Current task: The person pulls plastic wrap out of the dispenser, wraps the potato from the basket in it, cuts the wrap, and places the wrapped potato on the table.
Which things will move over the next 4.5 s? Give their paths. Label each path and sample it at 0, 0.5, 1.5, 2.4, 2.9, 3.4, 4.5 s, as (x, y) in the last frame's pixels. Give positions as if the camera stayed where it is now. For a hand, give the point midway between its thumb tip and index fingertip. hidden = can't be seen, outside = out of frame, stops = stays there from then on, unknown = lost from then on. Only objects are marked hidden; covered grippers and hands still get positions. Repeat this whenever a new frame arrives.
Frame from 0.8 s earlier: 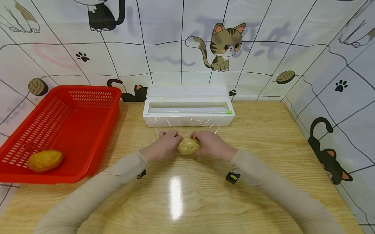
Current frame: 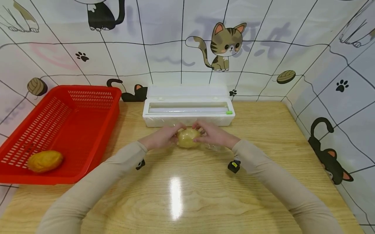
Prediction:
left hand: (185, 135) (184, 132) (191, 131) (211, 120) (235, 110) (235, 113) (217, 116)
right hand: (195, 135) (195, 133) (198, 130) (226, 115) (230, 113) (230, 114) (228, 117)

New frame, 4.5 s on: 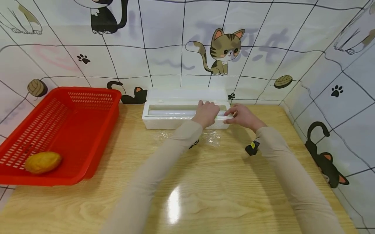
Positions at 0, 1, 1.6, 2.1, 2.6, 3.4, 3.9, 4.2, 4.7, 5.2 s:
clear plastic wrap sheet: (171, 136) (171, 136) (171, 136) (171, 136) (171, 136) (171, 136) (189, 130) stops
left hand: (216, 118) (170, 118) (160, 117) (146, 115) (166, 117) (177, 120) (176, 121) (178, 124) (181, 126) (182, 130)
right hand: (227, 120) (226, 120) (227, 120) (226, 120) (226, 120) (226, 124) (210, 121) (212, 123) (208, 120) (209, 124)

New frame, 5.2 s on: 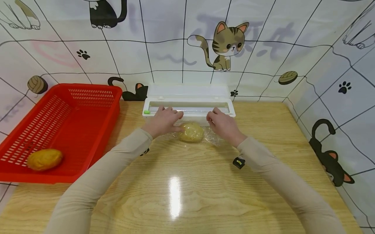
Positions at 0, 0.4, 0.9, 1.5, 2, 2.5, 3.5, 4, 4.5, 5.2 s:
clear plastic wrap sheet: (191, 131) (190, 131) (190, 131) (189, 131) (190, 131) (193, 131) (197, 136) (194, 133) (196, 136) (197, 136)
left hand: (184, 127) (183, 128) (180, 130) (177, 130) (175, 128) (190, 129) (190, 129) (191, 130) stops
right hand: (211, 121) (209, 132) (207, 133) (206, 135) (210, 128) (211, 136) (210, 140) (210, 136) (210, 143) (208, 137)

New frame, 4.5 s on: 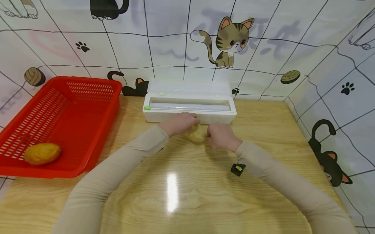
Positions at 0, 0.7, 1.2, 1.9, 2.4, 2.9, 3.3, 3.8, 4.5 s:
clear plastic wrap sheet: (197, 133) (197, 134) (198, 132) (189, 145) (195, 142) (192, 141) (190, 135) (190, 130) (191, 130)
left hand: (194, 129) (194, 130) (198, 130) (196, 132) (195, 147) (190, 141) (184, 136) (184, 129) (187, 130)
right hand: (211, 141) (209, 135) (213, 129) (201, 126) (197, 127) (200, 128) (201, 129) (200, 131) (200, 133)

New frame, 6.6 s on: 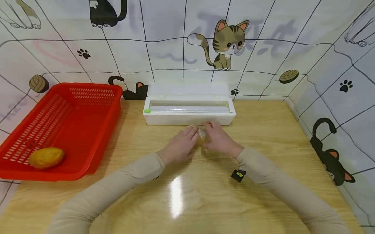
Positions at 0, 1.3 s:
left hand: (198, 143) (197, 131)

